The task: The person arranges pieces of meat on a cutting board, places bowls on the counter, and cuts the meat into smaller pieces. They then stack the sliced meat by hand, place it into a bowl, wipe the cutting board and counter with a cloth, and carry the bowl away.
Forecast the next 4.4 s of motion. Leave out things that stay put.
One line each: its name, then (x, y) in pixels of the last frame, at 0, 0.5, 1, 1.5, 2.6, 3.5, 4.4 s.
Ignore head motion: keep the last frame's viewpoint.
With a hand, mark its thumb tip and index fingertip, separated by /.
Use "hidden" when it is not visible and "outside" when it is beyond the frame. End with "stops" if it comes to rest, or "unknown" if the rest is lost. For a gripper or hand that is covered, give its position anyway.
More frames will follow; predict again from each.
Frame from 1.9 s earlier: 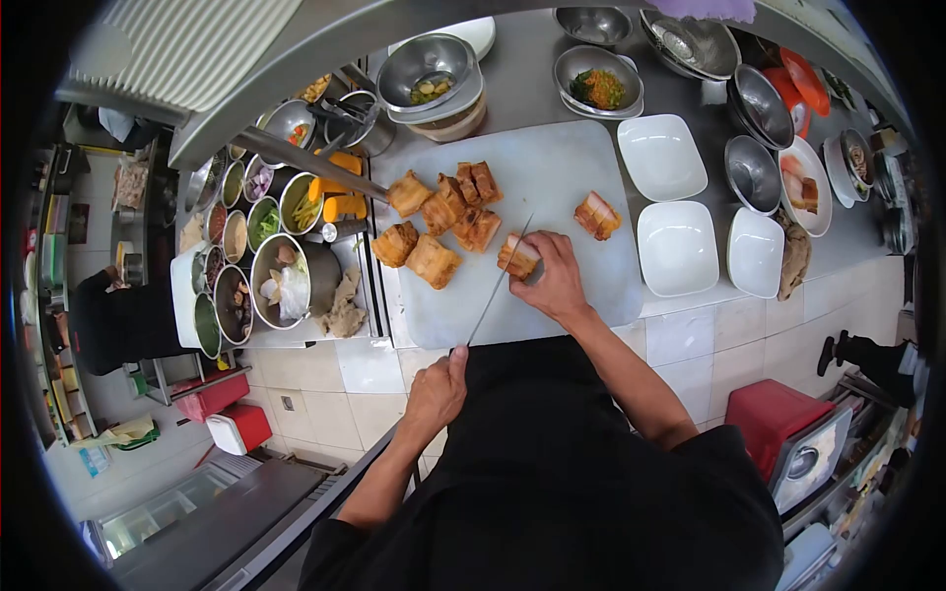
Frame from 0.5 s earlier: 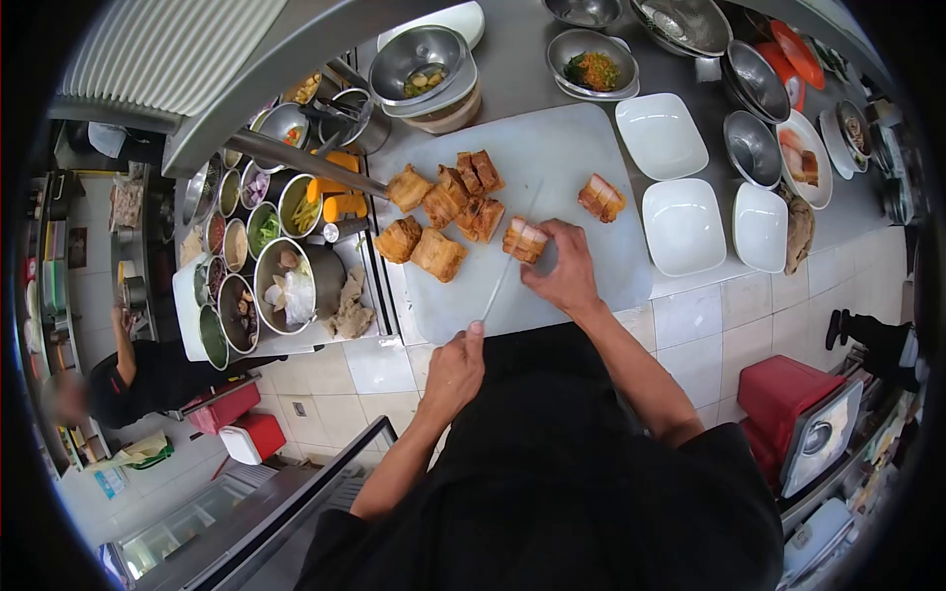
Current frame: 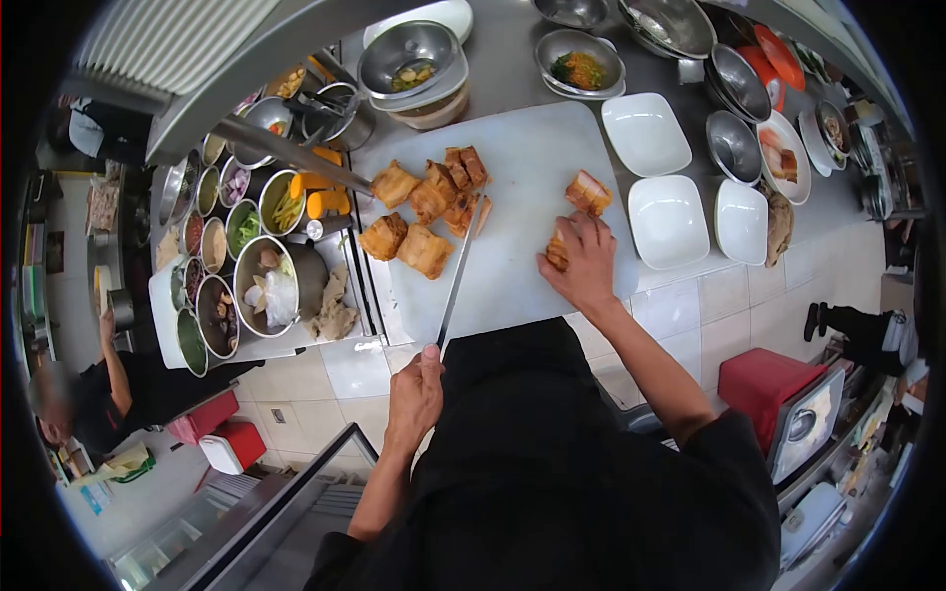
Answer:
long knife with yellow handle: (451, 301) (423, 310) (461, 306) (473, 279) (480, 291) (407, 315) (451, 296)
fried pork belly piece: (475, 216) (501, 232) (487, 264) (487, 263) (484, 262) hidden hidden
golden pork belly piece: (461, 214) (461, 214) (461, 214) (461, 214) (461, 214) (461, 214) (478, 245)
left hand: (428, 341)/(436, 370) (405, 350)/(418, 378) (439, 343)/(437, 373) (454, 312)/(453, 342) (460, 320)/(455, 345) (387, 362)/(406, 393) (432, 336)/(431, 367)
right hand: (540, 255)/(554, 217) (511, 248)/(496, 212) (487, 284)/(500, 239) (488, 278)/(494, 241) (491, 283)/(502, 249) (490, 278)/(493, 244) (480, 269)/(488, 224)

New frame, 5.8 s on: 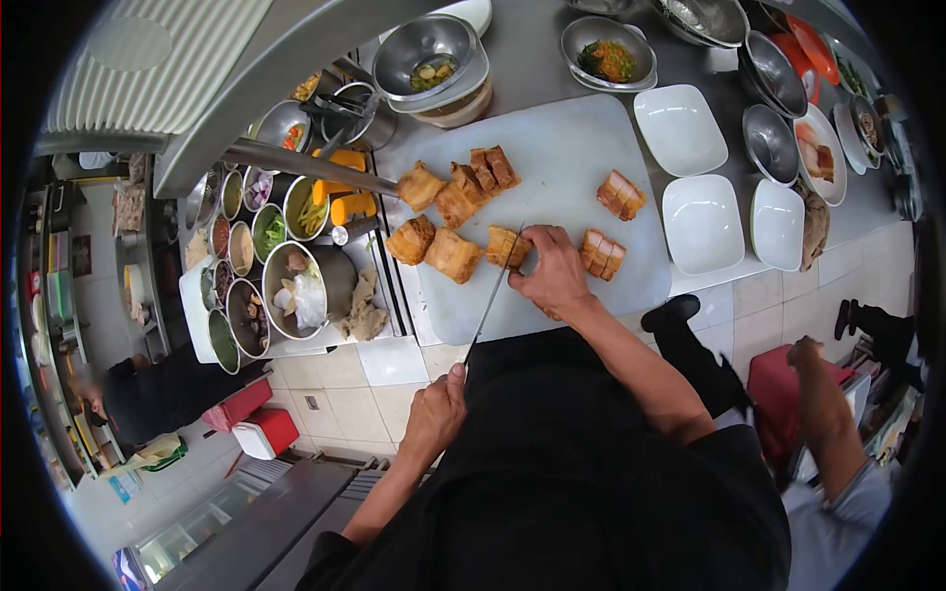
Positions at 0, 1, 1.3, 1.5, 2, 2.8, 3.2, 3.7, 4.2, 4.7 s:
long knife with yellow handle: (482, 322) (378, 394) (381, 342) (378, 267) stops
sliced pork belly piece: (621, 195) (621, 195) (621, 195) (621, 195) (621, 195) (621, 195) (621, 195) (629, 192) (784, 238) (786, 229)
fried pork belly piece: (602, 254) (602, 254) (602, 254) (602, 254) (602, 254) (599, 264) (608, 228) (623, 199) (787, 235) (787, 229)
fried pork belly piece: hidden hidden hidden hidden (550, 290) (601, 257) (611, 224) (624, 199) (787, 235) (786, 229)
golden pork belly piece: (507, 248) (505, 254) (508, 257) (508, 256) (547, 282) (603, 251) (610, 221) (622, 200) (789, 233) (787, 229)
left hand: (459, 359)/(458, 387) (359, 403)/(373, 445) (379, 351)/(359, 357) (478, 292)/(473, 246) (525, 291)/(551, 254) (591, 262)/(589, 248) (598, 230)/(593, 207) (607, 201)/(608, 178) (778, 234)/(798, 206) (776, 236)/(792, 218)
right hand: (519, 267)/(526, 232) (498, 271)/(499, 226) (510, 279)/(519, 218) (518, 284)/(517, 231) (553, 304)/(559, 261) (606, 272)/(625, 255) (612, 244)/(634, 231) (616, 219)/(651, 206) (770, 240)/(801, 242) (760, 237)/(799, 231)

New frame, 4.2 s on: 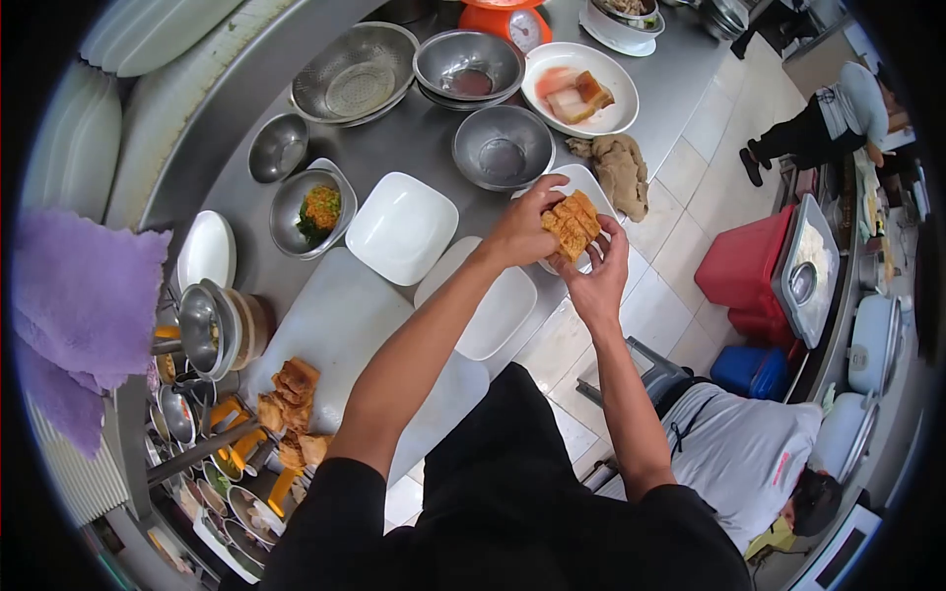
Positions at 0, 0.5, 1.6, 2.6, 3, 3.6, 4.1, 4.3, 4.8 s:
long knife with yellow handle: (287, 479) (287, 479) (266, 530) (394, 487) (385, 474) (389, 484) (389, 446) (397, 464) (386, 406)
sliced pork belly piece: (573, 229) (575, 215) (554, 219) stops
fried pork belly piece: (572, 226) (573, 216) (554, 219) stops
browned pork belly piece: (300, 374) (300, 374) (389, 370) (385, 391) (385, 397) (386, 396) (385, 397) (388, 396) (393, 395)
browned pork belly piece: (290, 389) (290, 389) (366, 390) (359, 411) stops
fried pork belly chunk: (293, 405) (293, 405) (355, 391) stops
golden pork belly chunk: (296, 418) (296, 418) (337, 406) stops
left hand: (560, 236)/(568, 181) (565, 234)/(568, 202) (251, 528)/(247, 526) (400, 541)/(412, 542) (386, 520)/(404, 526) (392, 529)/(406, 538) (392, 493)/(416, 505) (398, 513)/(419, 529) (384, 449)/(406, 464)
right hand: (553, 251)/(596, 217) (554, 245)/(592, 201) (380, 399)/(366, 360) (391, 411)/(375, 378) (390, 413)/(376, 380) (391, 412)/(374, 383) (390, 413)/(373, 381) (392, 411)/(375, 380) (396, 412)/(381, 379)

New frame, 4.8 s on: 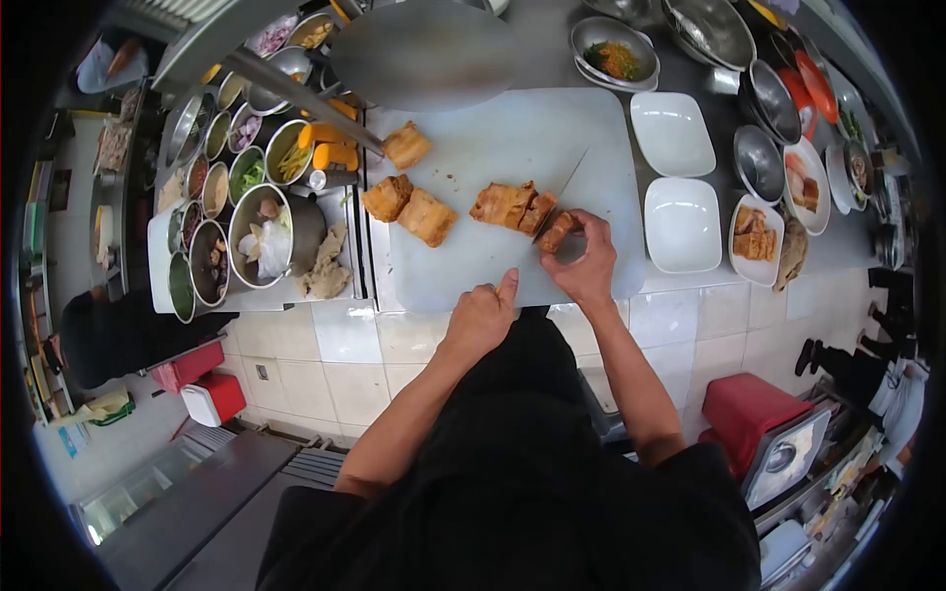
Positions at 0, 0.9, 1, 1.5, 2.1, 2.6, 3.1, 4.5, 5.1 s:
long knife with yellow handle: (538, 236) (500, 280) (502, 277) (511, 264) (453, 307) (480, 281) (487, 280) (428, 291) (499, 277)
browned pork belly piece: (557, 233) (559, 225) (556, 225) (554, 222) (542, 222) (534, 213) (533, 209) (524, 222) (537, 237)
browned pork belly piece: (538, 214) (544, 220) (542, 218) (541, 214) (529, 217) (524, 209) (526, 209) (482, 171) (482, 171)
left hand: (509, 270)/(493, 303) (471, 322)/(462, 359) (475, 316)/(466, 354) (491, 299)/(478, 336) (424, 355)/(433, 393) (455, 314)/(446, 355) (463, 315)/(455, 350) (397, 345)/(412, 384) (467, 326)/(456, 356)
right hand: (548, 249)/(573, 211) (534, 234)/(556, 190) (532, 233)/(553, 191) (538, 227)/(553, 187) (526, 233)/(529, 190) (520, 224)/(529, 176) (524, 222)/(536, 173) (527, 244)/(520, 176) (533, 257)/(564, 216)

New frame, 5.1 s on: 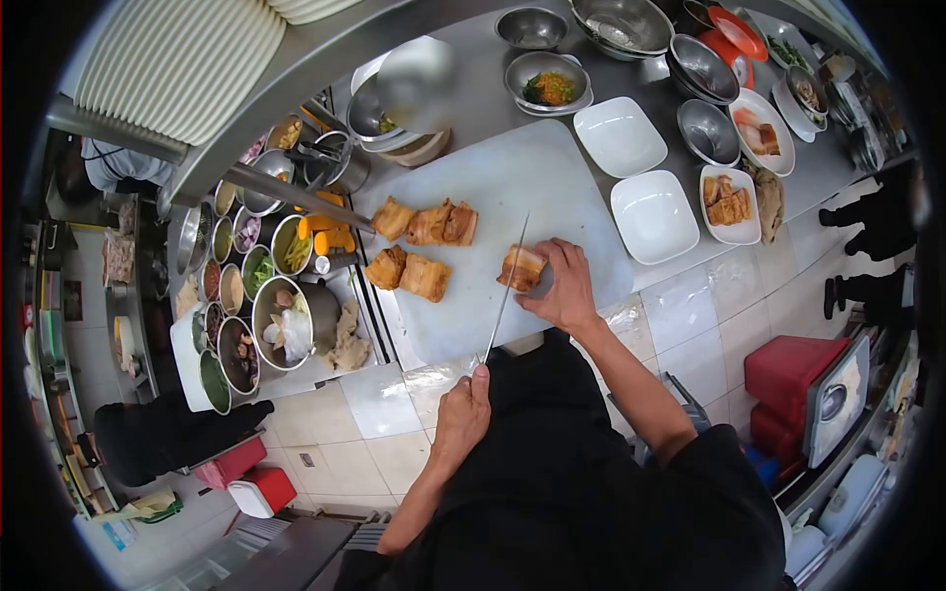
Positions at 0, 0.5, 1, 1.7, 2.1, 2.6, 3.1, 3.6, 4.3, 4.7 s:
long knife with yellow handle: (500, 313) (493, 327) (503, 306) (516, 302) (516, 303) (485, 306) (521, 277) (414, 330) (488, 322) (487, 327)
browned pork belly piece: (523, 269) (522, 269) (522, 267) (521, 268) (522, 267) (522, 265) (569, 201) stops
browned pork belly piece: (461, 225) (461, 225) (461, 225) (461, 225) (461, 225) (461, 225) (461, 225) (478, 229) (505, 278) (504, 279)
left hand: (481, 362)/(480, 394) (473, 371)/(465, 402) (493, 342)/(487, 368) (494, 350)/(488, 382) (496, 350)/(491, 373) (468, 352)/(471, 383) (503, 303)/(498, 336) (405, 386)/(424, 418) (473, 366)/(475, 398) (472, 372)/(472, 403)
right hand: (525, 288)/(541, 243) (526, 282)/(531, 244) (525, 284)/(530, 248) (531, 284)/(543, 245) (534, 283)/(541, 248) (529, 287)/(544, 237) (566, 222)/(576, 178) (499, 241)/(475, 201) (509, 293)/(510, 250) (509, 293)/(510, 254)

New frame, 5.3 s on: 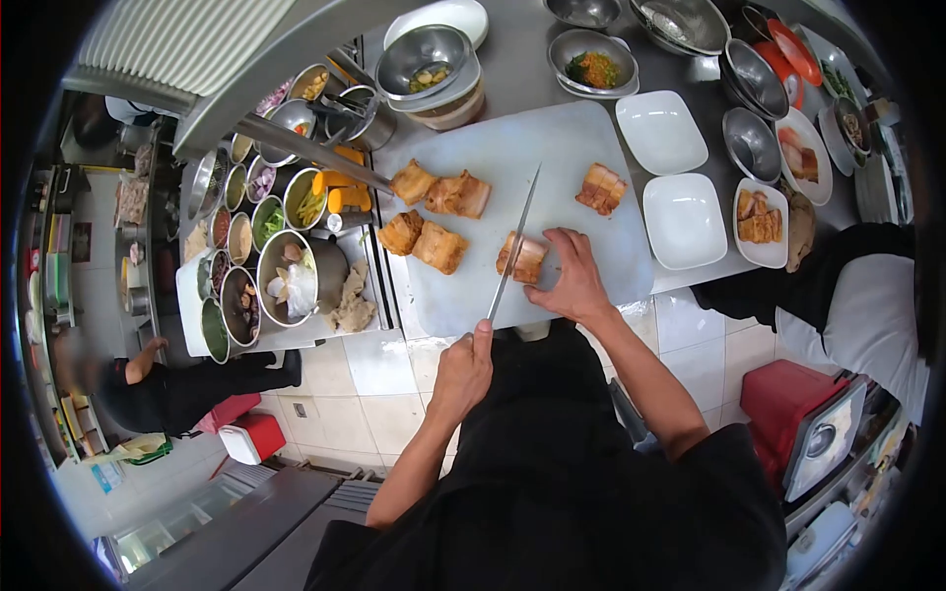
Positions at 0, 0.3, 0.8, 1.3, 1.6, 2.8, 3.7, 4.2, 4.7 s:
long knife with yellow handle: (504, 278) (513, 296) (521, 276) (503, 313) (491, 297) (483, 314) (495, 307) (494, 293) (412, 332)
browned pork belly piece: (522, 259) (522, 258) (521, 257) (552, 249) (583, 248) (595, 246) stops
fried pork belly chunk: (470, 197) (470, 197) (470, 197) (470, 197) (470, 197) (503, 269) (503, 268) (503, 268) (537, 282)
left hand: (484, 319)/(483, 353) (490, 340)/(484, 372) (498, 316)/(492, 344) (479, 354)/(475, 385) (467, 349)/(473, 378) (459, 362)/(455, 390) (471, 350)/(466, 382) (465, 337)/(469, 365) (399, 388)/(423, 417)
right hand: (534, 279)/(548, 233) (533, 280)/(543, 237) (531, 274)/(540, 237) (549, 270)/(559, 231) (561, 245)/(563, 210) (510, 284)/(514, 246) (514, 291)/(523, 251) (508, 289)/(519, 248) (531, 289)/(524, 260)

